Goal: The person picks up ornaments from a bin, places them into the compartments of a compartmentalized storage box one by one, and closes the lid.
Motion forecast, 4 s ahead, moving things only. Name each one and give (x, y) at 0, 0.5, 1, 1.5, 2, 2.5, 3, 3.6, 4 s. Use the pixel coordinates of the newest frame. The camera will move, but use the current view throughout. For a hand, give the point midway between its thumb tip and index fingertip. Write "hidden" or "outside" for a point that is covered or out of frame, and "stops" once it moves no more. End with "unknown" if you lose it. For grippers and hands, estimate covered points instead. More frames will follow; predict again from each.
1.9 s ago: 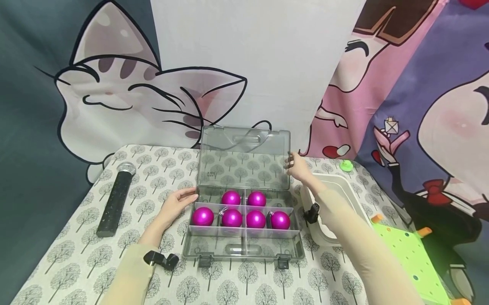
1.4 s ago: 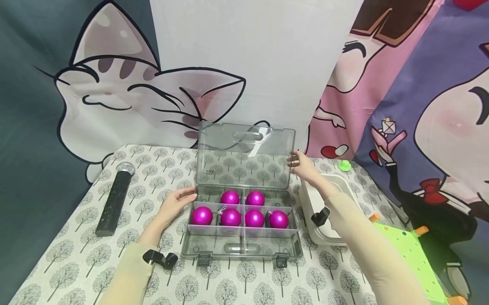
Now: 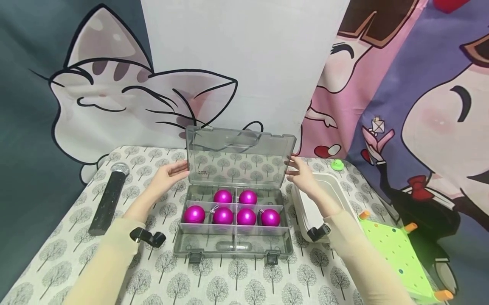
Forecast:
translucent gray storage box lid: (239, 158) (239, 161) (239, 168) (237, 187) (237, 202) (235, 212) (234, 218) stops
left hand: (186, 166) (185, 171) (181, 175) (179, 187) (179, 192) (179, 198) stops
right hand: (288, 166) (290, 173) (292, 178) (292, 189) (293, 195) (292, 203) (288, 206) stops

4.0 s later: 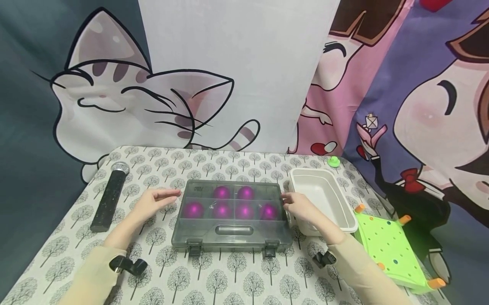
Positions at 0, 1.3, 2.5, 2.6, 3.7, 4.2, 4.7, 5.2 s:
left hand: (176, 196) (192, 222) (192, 249) (191, 250) (191, 246) (191, 246) (191, 246) (196, 243)
right hand: (282, 202) (198, 234) (195, 250) (195, 250) (195, 241) (194, 241) (194, 242) (203, 233)

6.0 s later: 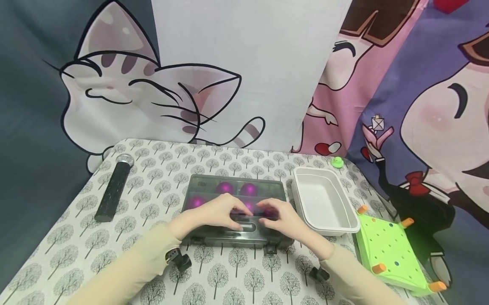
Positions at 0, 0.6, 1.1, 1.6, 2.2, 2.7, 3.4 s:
left hand: (246, 224) (265, 242) (266, 243) (267, 244) stops
right hand: (257, 215) (273, 227) (273, 230) (270, 239) stops

